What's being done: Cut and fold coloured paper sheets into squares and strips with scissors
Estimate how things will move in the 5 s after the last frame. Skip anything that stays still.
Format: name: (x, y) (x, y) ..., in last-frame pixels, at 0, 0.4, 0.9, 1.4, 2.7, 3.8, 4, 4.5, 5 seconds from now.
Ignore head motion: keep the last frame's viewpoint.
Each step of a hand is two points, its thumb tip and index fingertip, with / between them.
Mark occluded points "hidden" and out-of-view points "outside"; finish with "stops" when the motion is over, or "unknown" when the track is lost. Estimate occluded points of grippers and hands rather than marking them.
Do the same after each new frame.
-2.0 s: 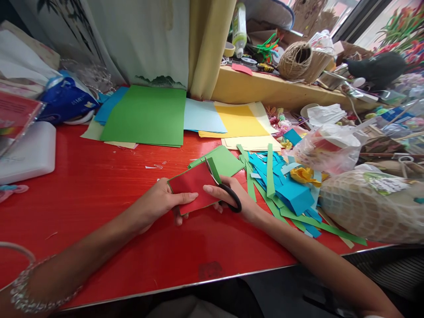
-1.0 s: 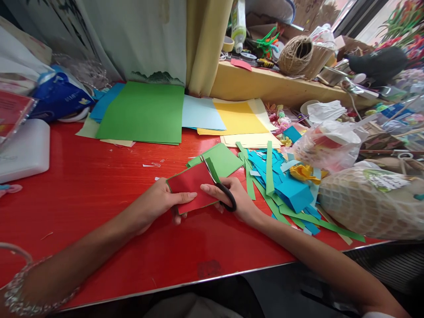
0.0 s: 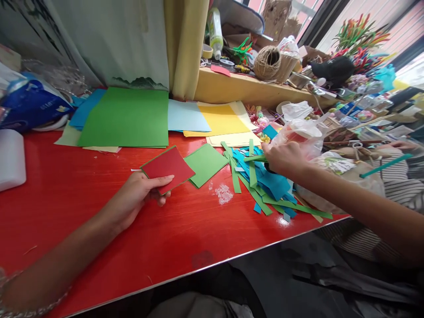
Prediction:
black-handled scissors: (267, 163) (281, 155) (250, 166) (202, 218) stops
red paper square: (169, 170) (171, 172) (169, 169) (170, 169) (209, 143) (203, 148) (205, 146) (197, 169) (200, 172)
stack of green paper squares: hidden hidden hidden (151, 155) (150, 163) (138, 168) (134, 163) (131, 162) (131, 162)
stack of green paper rectangles: (205, 163) (205, 163) (205, 163) (205, 163) (205, 163) (205, 163) (205, 163) (205, 163) (208, 153)
left hand: (176, 178)/(168, 193) (180, 179)/(173, 192) (177, 176)/(167, 194) (175, 175)/(167, 191) (149, 163)/(136, 171) (141, 181)/(138, 156) (134, 177)/(134, 153) (186, 168)/(179, 163) (198, 171)/(191, 164)
right hand: (276, 155)/(269, 152) (288, 142)/(287, 139) (258, 174)/(249, 150) (201, 199)/(200, 182) (216, 151)/(218, 158) (212, 156)/(215, 161) (216, 151)/(217, 158) (206, 170)/(209, 168) (205, 172)/(206, 161)

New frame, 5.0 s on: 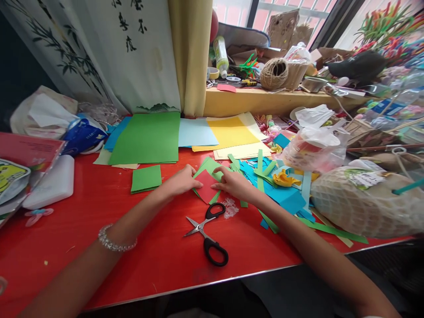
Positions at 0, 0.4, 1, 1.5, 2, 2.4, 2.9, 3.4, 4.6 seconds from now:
red paper square: (206, 185) (196, 170) (191, 176) (191, 178) (193, 175) (199, 173) (198, 172) (194, 168) (194, 165)
stack of green paper rectangles: (211, 169) (217, 161) (209, 164) (207, 166) (209, 166) (214, 164) (214, 170) (212, 166) (212, 164)
left hand: (204, 184)/(198, 177) (191, 165)/(197, 158) (193, 172)/(190, 156) (192, 173)/(189, 162) (191, 171)/(188, 162) (190, 169)/(180, 161) (187, 176)/(197, 177) (187, 172)/(182, 178) (187, 172)/(180, 177)
right hand: (211, 185)/(213, 175) (219, 166)/(221, 148) (217, 168)/(212, 161) (219, 168)/(213, 165) (220, 167)/(216, 167) (220, 167)/(218, 168) (219, 171)/(220, 172) (221, 166)/(220, 168) (223, 164)/(224, 167)

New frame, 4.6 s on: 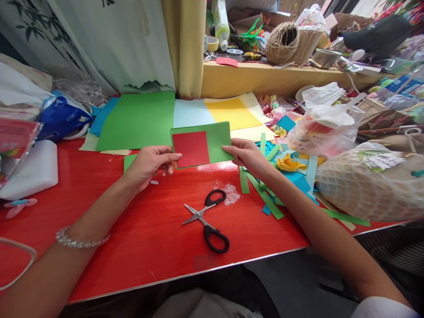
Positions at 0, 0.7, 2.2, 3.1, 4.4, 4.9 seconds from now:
red paper square: (191, 148) (189, 151) (189, 150) (200, 148) (195, 155) (190, 157)
stack of green paper rectangles: (212, 143) (210, 143) (209, 141) (221, 138) (216, 141) (209, 148)
left hand: (183, 157)/(175, 162) (183, 156)/(178, 159) (180, 158)/(177, 164) (190, 158)/(186, 163) (182, 150)/(181, 133) (176, 155)/(181, 139)
right hand: (223, 147)/(224, 150) (221, 150)/(220, 153) (222, 149)/(235, 156) (215, 155)/(213, 159) (211, 161)/(211, 166) (221, 149)/(215, 143)

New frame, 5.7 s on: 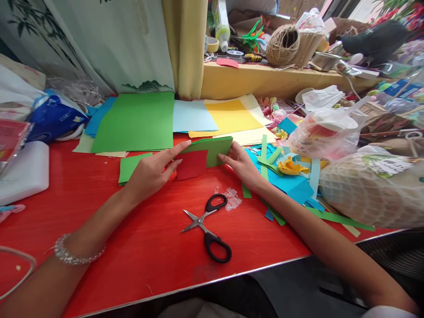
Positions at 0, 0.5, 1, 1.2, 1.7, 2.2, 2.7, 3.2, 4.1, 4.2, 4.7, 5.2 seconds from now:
left hand: (180, 162)/(189, 142) (180, 163)/(184, 144) (179, 163)/(186, 146) (178, 161)/(176, 135) (182, 160)/(176, 165) (180, 160)/(173, 170) (179, 158)/(172, 168) (182, 160)/(170, 166) (187, 169)/(171, 171) (186, 170)/(176, 169) stops
right hand: (220, 154)/(218, 144) (220, 155)/(218, 146) (220, 155)/(218, 146) (220, 155)/(217, 146) (220, 155)/(216, 148) (220, 154)/(216, 147) (220, 156)/(215, 150) (219, 158)/(216, 155) (220, 160)/(219, 158) (220, 159)/(220, 158) (221, 158)/(218, 156) (222, 157)/(217, 154)

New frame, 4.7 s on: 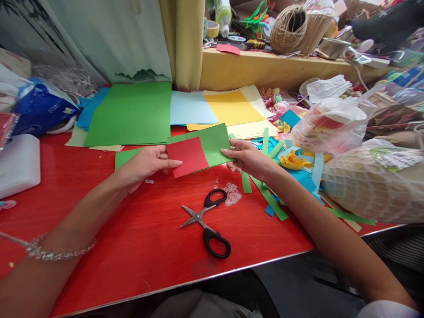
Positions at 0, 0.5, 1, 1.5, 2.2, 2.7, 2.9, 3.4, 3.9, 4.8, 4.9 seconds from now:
red paper square: (187, 156) (188, 156) (187, 154) (188, 144) (190, 149) (189, 150) (189, 150) (181, 147) (182, 153) stops
stack of green paper rectangles: (209, 146) (209, 145) (210, 143) (213, 130) (215, 136) (214, 136) (214, 136) (205, 135) (205, 143) stops
left hand: (184, 163)/(175, 163) (185, 163)/(175, 162) (184, 162)/(174, 161) (186, 154)/(180, 150) (195, 158)/(197, 158) (196, 160)/(197, 160) (192, 155)/(193, 157) (173, 144)/(163, 156) (175, 149)/(171, 158) (173, 147)/(167, 157) (173, 147)/(167, 157)
right hand: (220, 152)/(217, 149) (221, 151)/(216, 147) (222, 150)/(217, 147) (217, 152)/(213, 161) (209, 160)/(208, 168) (208, 162)/(203, 169) (209, 162)/(205, 168) (218, 149)/(216, 149) (220, 149)/(215, 148) (219, 153)/(216, 159) (219, 153)/(216, 159)

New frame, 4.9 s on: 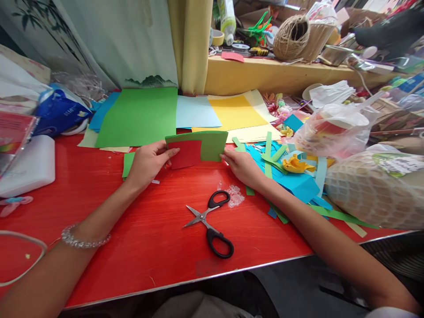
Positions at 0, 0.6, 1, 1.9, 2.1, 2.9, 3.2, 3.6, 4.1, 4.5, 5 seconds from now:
black-handled scissors: (209, 221) (209, 221) (209, 221) (209, 221) (209, 221) (209, 221) (209, 221) (209, 221) (209, 221) (206, 223) (199, 220)
red paper square: (185, 155) (186, 153) (188, 152) (202, 149) (202, 149) (199, 147) (199, 147) (198, 148) (183, 143) (167, 137) (163, 133)
stack of green paper rectangles: (207, 146) (208, 145) (209, 146) (227, 140) (228, 139) (223, 139) (224, 138) (222, 138) (202, 132) (186, 122) (182, 117)
left hand: (179, 149)/(173, 159) (180, 148)/(170, 159) (181, 148)/(171, 159) (198, 155)/(191, 163) (201, 160)/(195, 163) (198, 158)/(194, 157) (197, 158)/(195, 156) (198, 157)/(197, 158) (192, 154)/(192, 160) (177, 145)/(179, 152) (174, 142)/(175, 148)
right hand: (223, 156)/(220, 162) (223, 149)/(237, 162) (224, 148)/(229, 161) (216, 159)/(221, 177) (216, 159)/(217, 176) (218, 157)/(218, 169) (218, 157)/(219, 171) (218, 158)/(217, 171) (207, 184)/(209, 181) (210, 241)/(203, 203) (211, 224)/(198, 204)

